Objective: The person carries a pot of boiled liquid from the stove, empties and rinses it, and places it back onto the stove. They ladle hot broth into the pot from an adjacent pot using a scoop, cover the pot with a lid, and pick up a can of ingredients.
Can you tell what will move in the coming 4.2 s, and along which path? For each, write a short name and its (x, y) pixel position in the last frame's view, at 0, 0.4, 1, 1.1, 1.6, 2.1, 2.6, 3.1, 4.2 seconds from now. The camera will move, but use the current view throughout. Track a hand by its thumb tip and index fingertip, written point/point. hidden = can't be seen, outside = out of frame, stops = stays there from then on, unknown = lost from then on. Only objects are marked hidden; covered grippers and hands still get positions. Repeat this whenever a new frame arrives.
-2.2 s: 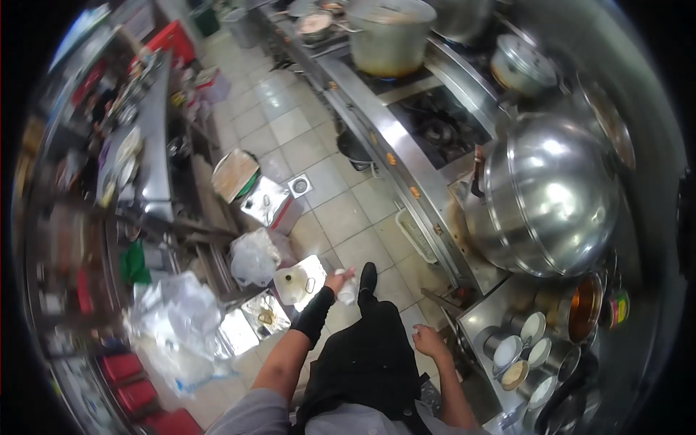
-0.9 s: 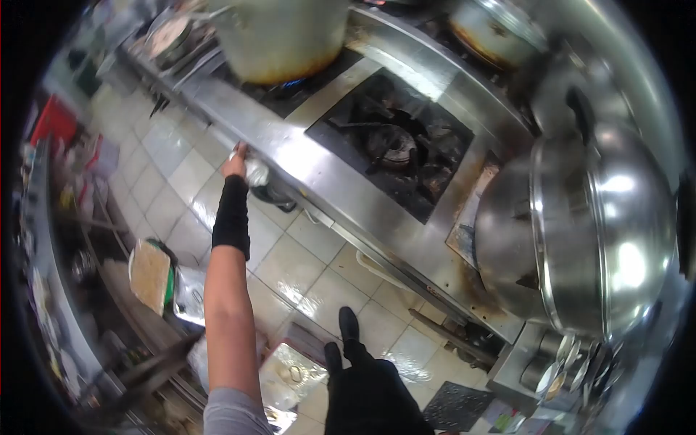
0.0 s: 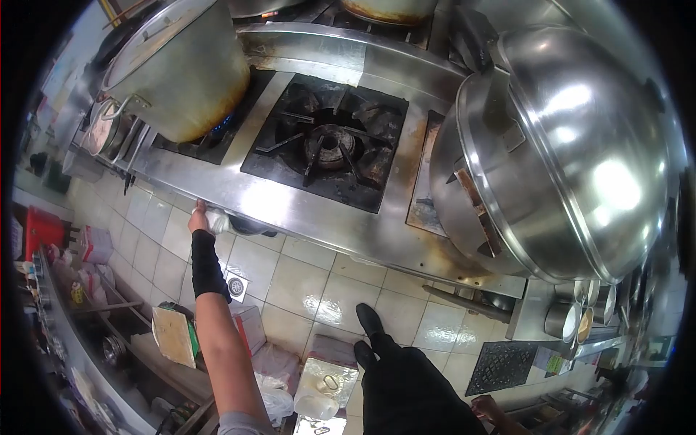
white cloth: (217, 222) (218, 221) (389, 387) (427, 399) (492, 400) (539, 393) (581, 392) (594, 385) (598, 374)
left hand: (199, 200)/(204, 196) (198, 199)/(204, 197) (389, 386)/(394, 376) (429, 394)/(431, 391) (371, 402)/(364, 394) (541, 399)/(539, 388) (583, 397)/(581, 390) (596, 389)/(594, 384) (601, 371)/(595, 366)
right hand: (472, 403)/(470, 405) (472, 403)/(470, 405) (474, 419)/(474, 419) (479, 421)/(483, 419) (500, 421)/(506, 413) outside (563, 419)/(560, 416) (578, 410)/(573, 410) (590, 356)/(590, 350)

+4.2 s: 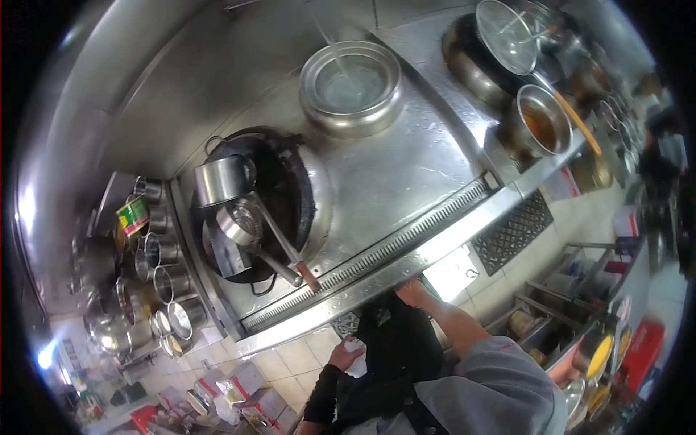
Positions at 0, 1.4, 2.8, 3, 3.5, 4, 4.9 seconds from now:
white cloth: (356, 358) (339, 366) hidden hidden hidden outside outside
left hand: (363, 350)/(354, 340) (343, 358)/(337, 352) outside outside outside outside unknown
right hand: (403, 295)/(397, 284) (390, 290)/(389, 280) (390, 290)/(390, 279) (391, 291)/(390, 280) (390, 294)/(391, 283) (377, 343)/(382, 338) (371, 369)/(377, 366)

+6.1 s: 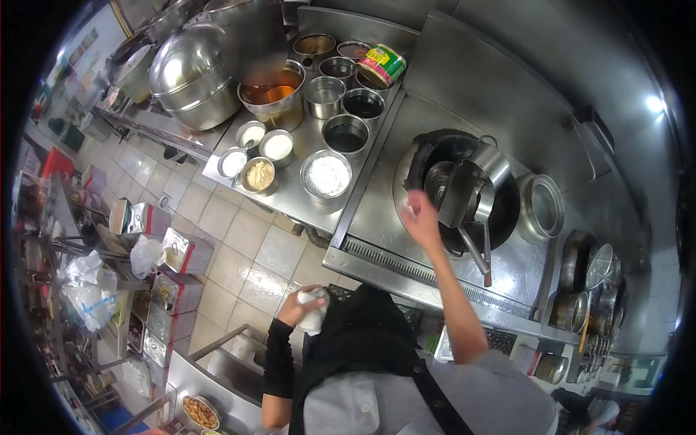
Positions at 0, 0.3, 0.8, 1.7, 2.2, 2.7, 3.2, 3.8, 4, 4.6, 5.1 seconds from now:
white cloth: (313, 311) (285, 322) (290, 326) (287, 325) (276, 325) (309, 312) (340, 317) (377, 322) (379, 323) (388, 320) (393, 319)
green-labelled tin can: (381, 66) (377, 65) (384, 63) (394, 55) (416, 69) (515, 168) (554, 212) (545, 208) stops
left hand: (323, 302)/(319, 290) (289, 308)/(287, 307) (289, 315)/(290, 318) (288, 314)/(288, 315) (278, 310)/(277, 314) (316, 304)/(314, 302) (347, 335)/(349, 329) (386, 318)/(377, 317) (388, 319)/(378, 319) (396, 313)/(388, 317) (403, 315)/(393, 315)
right hand: (402, 209)/(412, 196) (369, 80)/(388, 50) (364, 62)/(372, 38) (382, 52)/(400, 34) (429, 63)/(424, 65) (552, 191)/(540, 176) (576, 219)/(569, 215) (570, 215)/(562, 212) stops

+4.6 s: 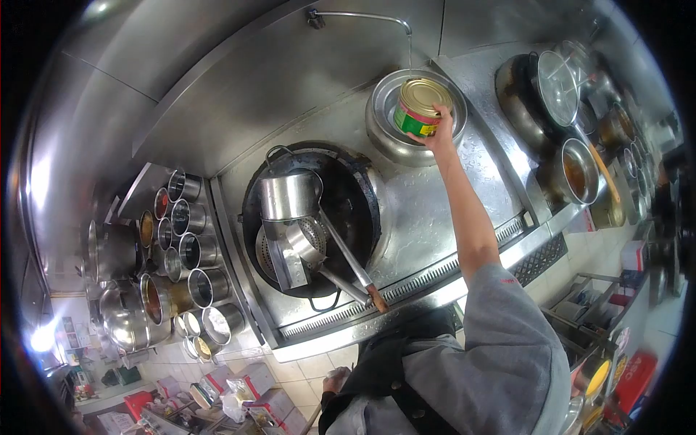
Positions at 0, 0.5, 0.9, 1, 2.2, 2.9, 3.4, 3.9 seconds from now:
green-labelled tin can: (423, 108) (420, 109) (420, 109) (420, 110) (422, 109) (423, 110) (419, 146) (400, 170)
right hand: (436, 106)/(429, 107) (434, 107)/(426, 108) (432, 107)/(426, 108) (433, 107)/(427, 108) (433, 108)/(429, 109) (431, 110)/(434, 112) (446, 142)/(441, 139) (426, 161)/(421, 152)

